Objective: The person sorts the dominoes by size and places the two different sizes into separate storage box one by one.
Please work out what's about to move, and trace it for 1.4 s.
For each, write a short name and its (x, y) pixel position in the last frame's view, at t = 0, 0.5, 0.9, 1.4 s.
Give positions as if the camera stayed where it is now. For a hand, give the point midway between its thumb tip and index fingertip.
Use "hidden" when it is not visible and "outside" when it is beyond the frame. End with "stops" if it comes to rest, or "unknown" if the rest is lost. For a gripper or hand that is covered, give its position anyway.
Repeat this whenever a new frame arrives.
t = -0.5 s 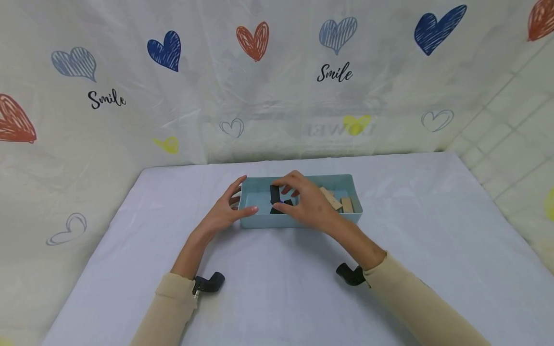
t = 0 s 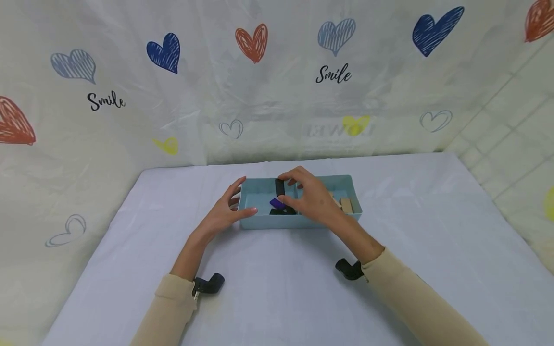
small black domino: (280, 186) (282, 192) (279, 199) (279, 199)
right hand: (285, 190) (289, 186) (298, 181) (310, 174)

